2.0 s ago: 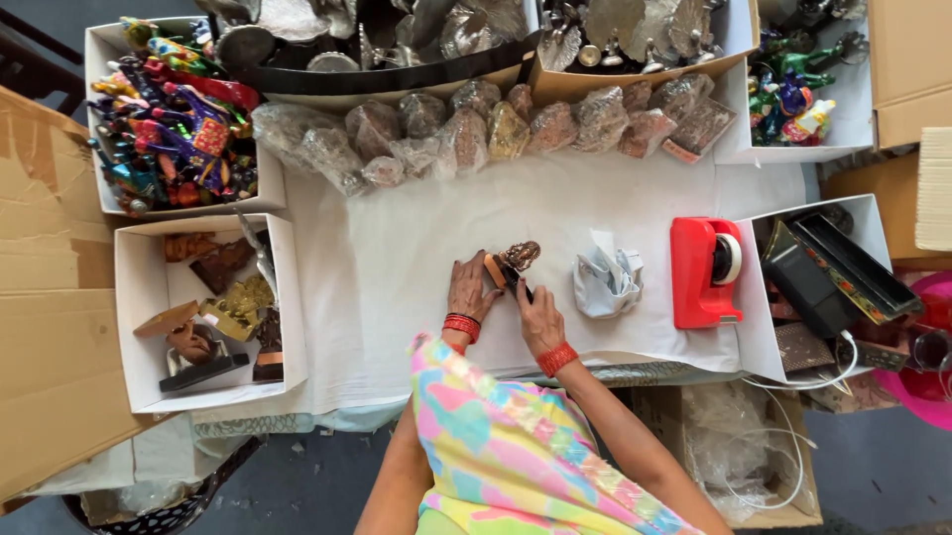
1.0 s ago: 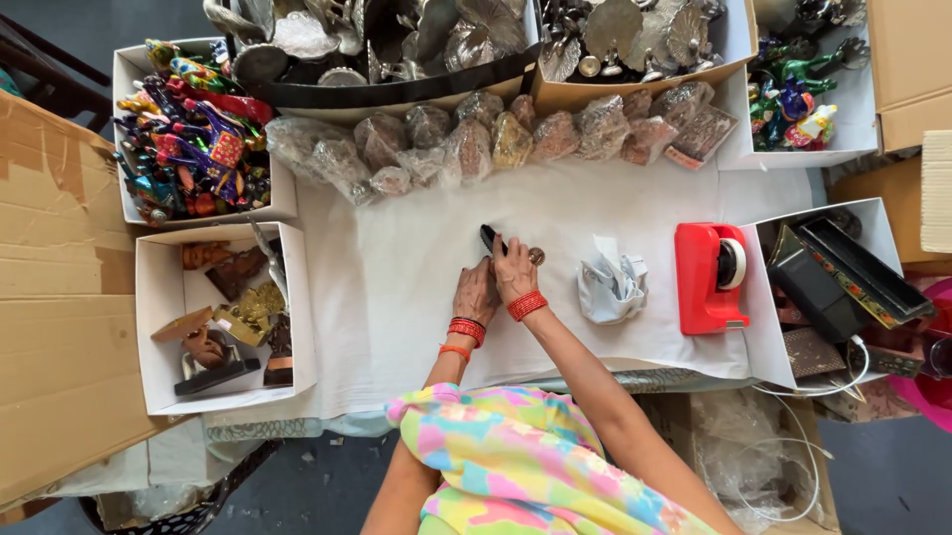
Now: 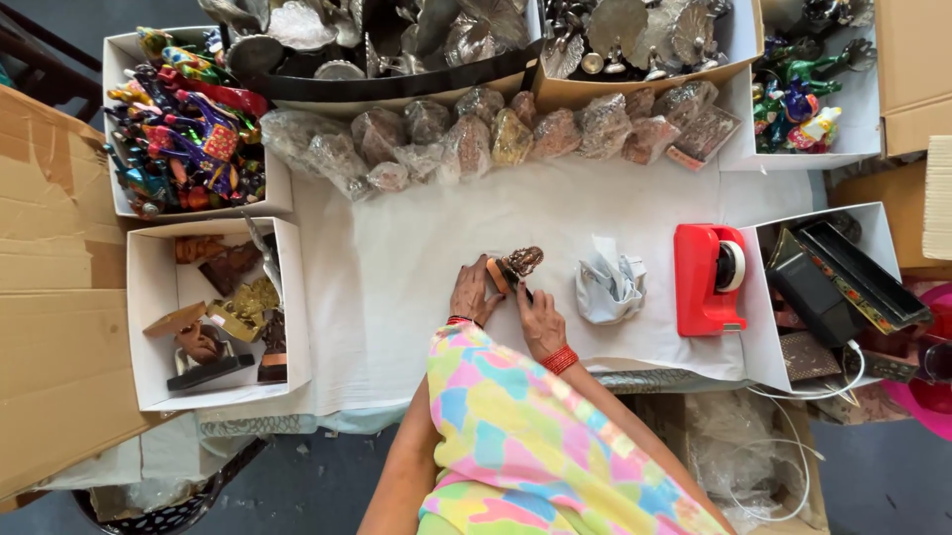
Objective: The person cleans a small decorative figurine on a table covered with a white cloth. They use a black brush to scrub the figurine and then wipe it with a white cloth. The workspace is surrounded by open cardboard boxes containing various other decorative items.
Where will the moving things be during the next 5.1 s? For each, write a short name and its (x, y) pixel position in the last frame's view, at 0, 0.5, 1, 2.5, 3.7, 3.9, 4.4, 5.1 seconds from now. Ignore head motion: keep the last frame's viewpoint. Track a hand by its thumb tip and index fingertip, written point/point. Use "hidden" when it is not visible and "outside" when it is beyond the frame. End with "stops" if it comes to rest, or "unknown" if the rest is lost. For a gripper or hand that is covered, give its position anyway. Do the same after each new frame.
small copper-colored figurine: (515, 266) (516, 260) (510, 241) (504, 257) stops
black scrubbing brush: (515, 279) (495, 254) (509, 231) (507, 219) (506, 237) (508, 216) (509, 238) (521, 223)
right hand: (531, 310)/(521, 277) (504, 274)/(503, 245) (519, 251)/(517, 221) (519, 245)/(505, 213) (515, 257)/(500, 228) (520, 241)/(507, 210) (528, 263)/(507, 232) (532, 251)/(515, 217)

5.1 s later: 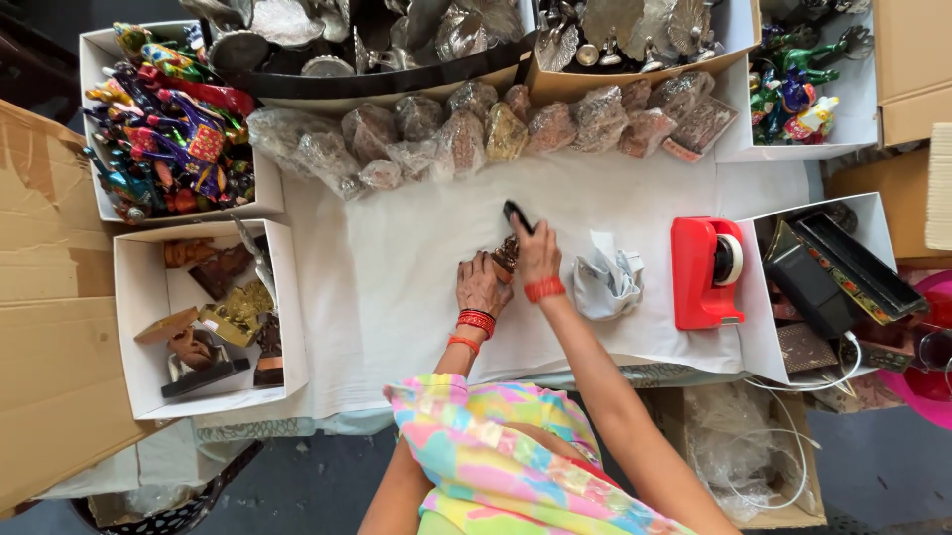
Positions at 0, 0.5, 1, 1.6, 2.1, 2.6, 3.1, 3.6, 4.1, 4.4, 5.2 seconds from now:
black scrubbing brush: (518, 218) (559, 261) (560, 268) (517, 269) (501, 242) (494, 232) (503, 232) (504, 259) (516, 275) (519, 223) (517, 226)
left hand: (509, 288)/(487, 252) (509, 291)/(487, 257) (498, 261)/(498, 275) (499, 290)/(480, 250) (502, 285)/(475, 246) (499, 282)/(474, 242) (497, 286)/(482, 243) stops
right hand: (530, 246)/(512, 213) (557, 276)/(570, 249) (562, 282)/(570, 262) (520, 286)/(520, 261) (509, 261)/(497, 240) (507, 253)/(490, 229) (512, 254)/(497, 227) (517, 279)/(499, 257) (524, 295)/(510, 272) (525, 245)/(517, 221) (523, 249)/(513, 224)

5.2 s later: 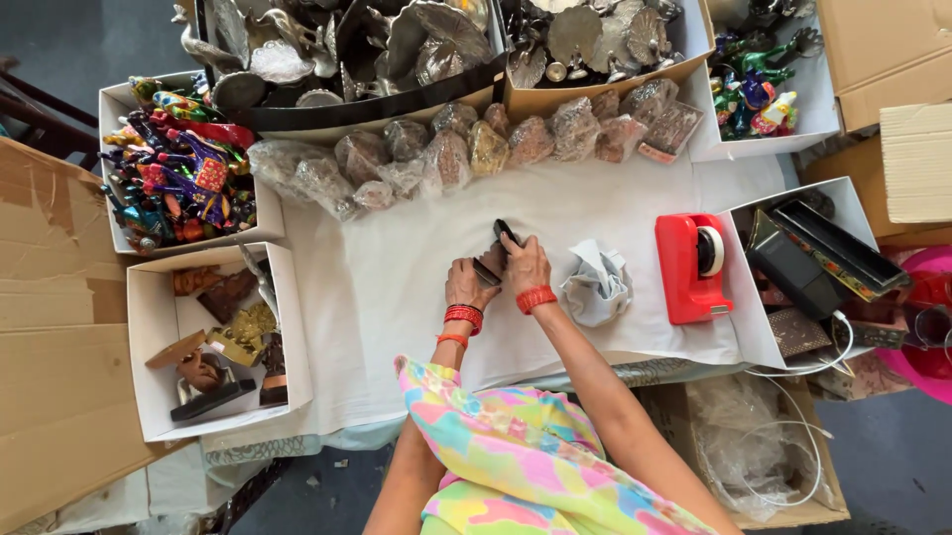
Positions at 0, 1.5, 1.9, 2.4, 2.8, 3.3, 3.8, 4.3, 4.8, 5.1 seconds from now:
black scrubbing brush: (507, 235) (491, 273) (521, 226) (520, 228) (496, 269) (517, 242) (517, 224) (501, 234) (492, 264) (485, 260)
right hand: (515, 256)/(503, 233) (507, 292)/(487, 270) (535, 241)/(520, 224) (532, 247)/(518, 226) (511, 289)/(490, 267) (528, 263)/(514, 242) (530, 241)/(517, 222) (515, 257)/(498, 233) (505, 284)/(486, 261) (493, 280)/(478, 256)

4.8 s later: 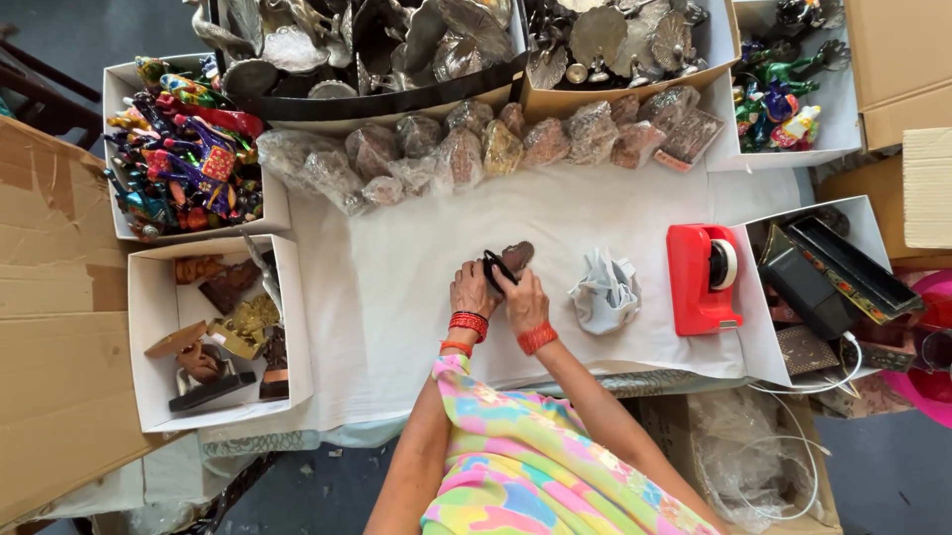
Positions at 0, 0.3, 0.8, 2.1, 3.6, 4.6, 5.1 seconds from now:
black scrubbing brush: (500, 267) (492, 263) (506, 256) (511, 243) (533, 231) (526, 250) (513, 269)
right hand: (512, 288)/(494, 265) (499, 284)/(485, 259) (516, 274)/(501, 252) (526, 264)/(508, 241) (547, 257)/(530, 230) (535, 276)/(524, 249) (530, 290)/(508, 267)

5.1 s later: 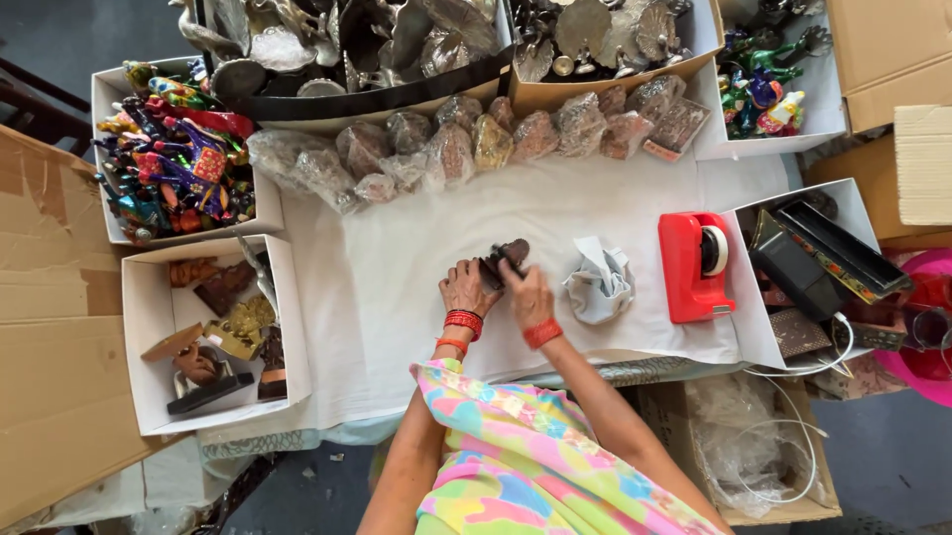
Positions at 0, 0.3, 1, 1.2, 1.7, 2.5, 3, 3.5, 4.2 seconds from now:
black scrubbing brush: (506, 262) (527, 229) (502, 251) (502, 256) (494, 269) (488, 268) (490, 266) (489, 262) (504, 278)
right hand: (523, 282)/(500, 260) (536, 249)/(523, 228) (518, 274)/(501, 250) (519, 276)/(499, 253) (509, 287)/(488, 267) (503, 287)/(483, 263) (508, 289)/(484, 263) (506, 279)/(485, 257) (523, 296)/(504, 282)

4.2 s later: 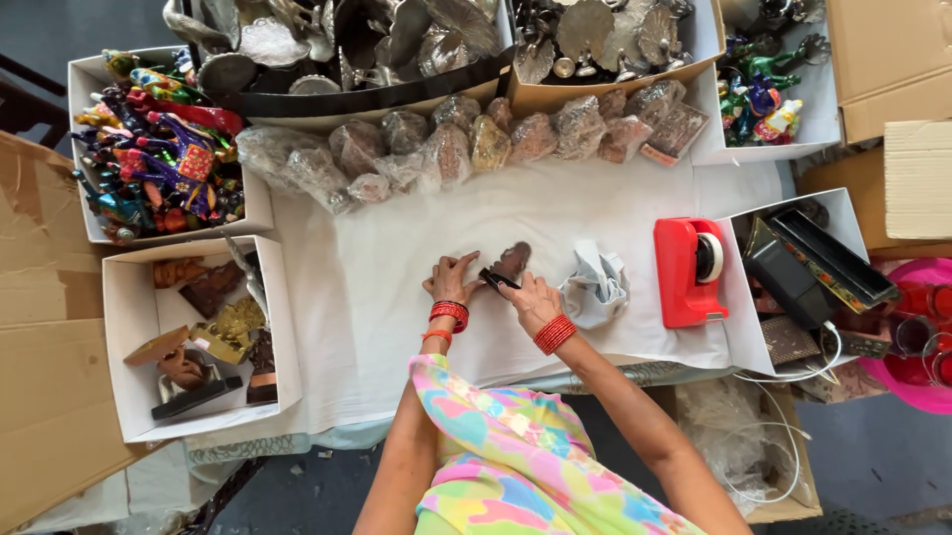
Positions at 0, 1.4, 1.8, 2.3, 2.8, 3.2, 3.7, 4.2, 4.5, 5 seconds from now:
small copper-colored figurine: (507, 265) (487, 250) (488, 250) (499, 257) (508, 286) (506, 268) stops
black scrubbing brush: (498, 279) (498, 273) (521, 277) (559, 301) (537, 285) (498, 264) (497, 263) (506, 285) (479, 248) (488, 264)
left hand: (483, 284)/(477, 255) (473, 281)/(470, 264) (480, 282)/(471, 267) (496, 282)/(498, 281) (511, 317)/(484, 279) (499, 302)/(480, 266) (487, 295)/(475, 258) (490, 300)/(475, 264) (483, 294)/(473, 263) (487, 304)/(468, 256)
right hand: (517, 298)/(498, 283) (525, 283)/(500, 277) (551, 294)/(524, 283) (562, 317)/(565, 292) (540, 305)/(544, 279) (512, 284)/(495, 263) (511, 284)/(493, 264) (517, 309)/(504, 287) (488, 265)/(478, 246) (505, 282)/(486, 260)

